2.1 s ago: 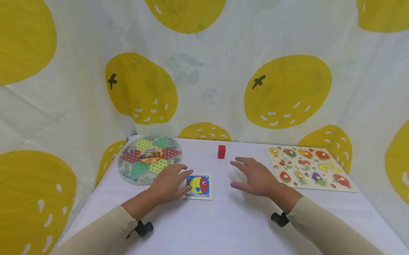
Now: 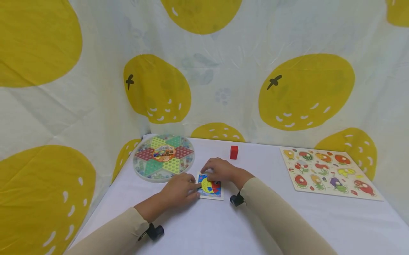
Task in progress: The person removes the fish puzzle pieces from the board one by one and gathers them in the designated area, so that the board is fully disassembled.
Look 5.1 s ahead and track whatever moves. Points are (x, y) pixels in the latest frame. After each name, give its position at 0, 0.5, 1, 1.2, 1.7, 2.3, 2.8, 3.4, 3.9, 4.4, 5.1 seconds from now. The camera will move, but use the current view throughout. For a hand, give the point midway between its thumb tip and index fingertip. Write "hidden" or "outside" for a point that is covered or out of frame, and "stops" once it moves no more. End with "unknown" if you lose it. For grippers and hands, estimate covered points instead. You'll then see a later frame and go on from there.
blue corner puzzle piece with yellow patch: (203, 178) (203, 178) (203, 177) (203, 178) (203, 177) (218, 172) (230, 178) stops
left hand: (204, 192) (204, 192) (204, 192) (204, 192) (204, 192) (204, 192) (204, 192) (204, 193) (204, 192) (211, 196) (213, 193)
right hand: (208, 178) (207, 179) (207, 178) (206, 177) (207, 175) (221, 168) (233, 174) (233, 176) (231, 175) (223, 174) (211, 179)

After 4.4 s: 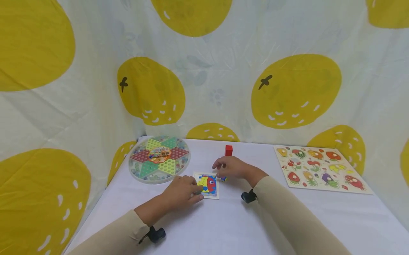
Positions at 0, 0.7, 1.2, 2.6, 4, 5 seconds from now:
right hand: (218, 174) (207, 178) stops

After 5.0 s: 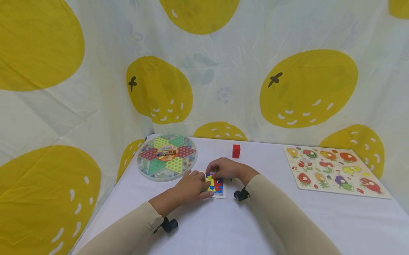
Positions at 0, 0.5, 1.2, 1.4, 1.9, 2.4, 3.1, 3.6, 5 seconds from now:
blue and yellow edge puzzle piece: (211, 176) (211, 176) (227, 172) (234, 173) (244, 176) (241, 178) stops
right hand: (213, 178) (214, 176) (230, 171) (236, 171) (247, 175) (243, 178) (245, 176) (239, 170) (220, 180)

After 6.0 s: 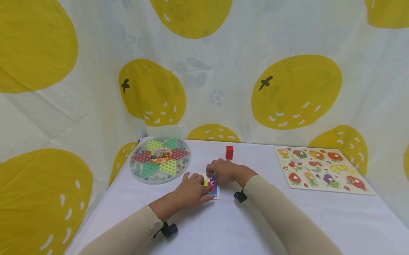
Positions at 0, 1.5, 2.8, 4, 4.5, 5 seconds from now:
blue and red corner puzzle piece with fish eye: (213, 179) (228, 173) (247, 179) (245, 180) (245, 180) hidden
left hand: (217, 194) (217, 193) (216, 194) (208, 196) (201, 197) (200, 198)
right hand: (215, 183) (229, 171) (248, 177) (237, 175) (217, 176) (203, 185)

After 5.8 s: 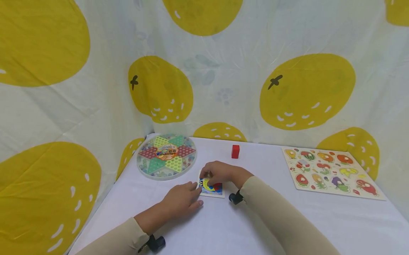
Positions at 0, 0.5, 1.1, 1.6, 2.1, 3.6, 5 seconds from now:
puzzle piece with striped fish tail: (203, 183) (203, 183) (203, 182) (203, 182) (203, 182) (229, 184) (230, 186)
right hand: (207, 184) (208, 184) (208, 184) (208, 184) (208, 183) (233, 185) (236, 178)

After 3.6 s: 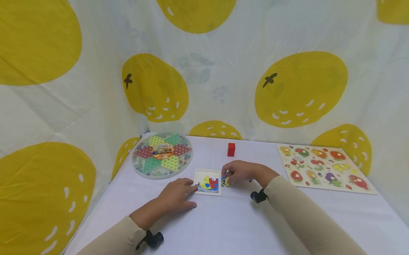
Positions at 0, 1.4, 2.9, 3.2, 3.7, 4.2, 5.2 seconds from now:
yellow fish-body puzzle piece: (207, 181) (207, 181) (207, 181) (206, 181) (207, 181) (208, 179) (218, 178)
left hand: (201, 198) (201, 198) (210, 201) stops
right hand: (229, 182) (232, 175) (211, 180) (208, 182) (210, 182) (210, 182) (221, 175)

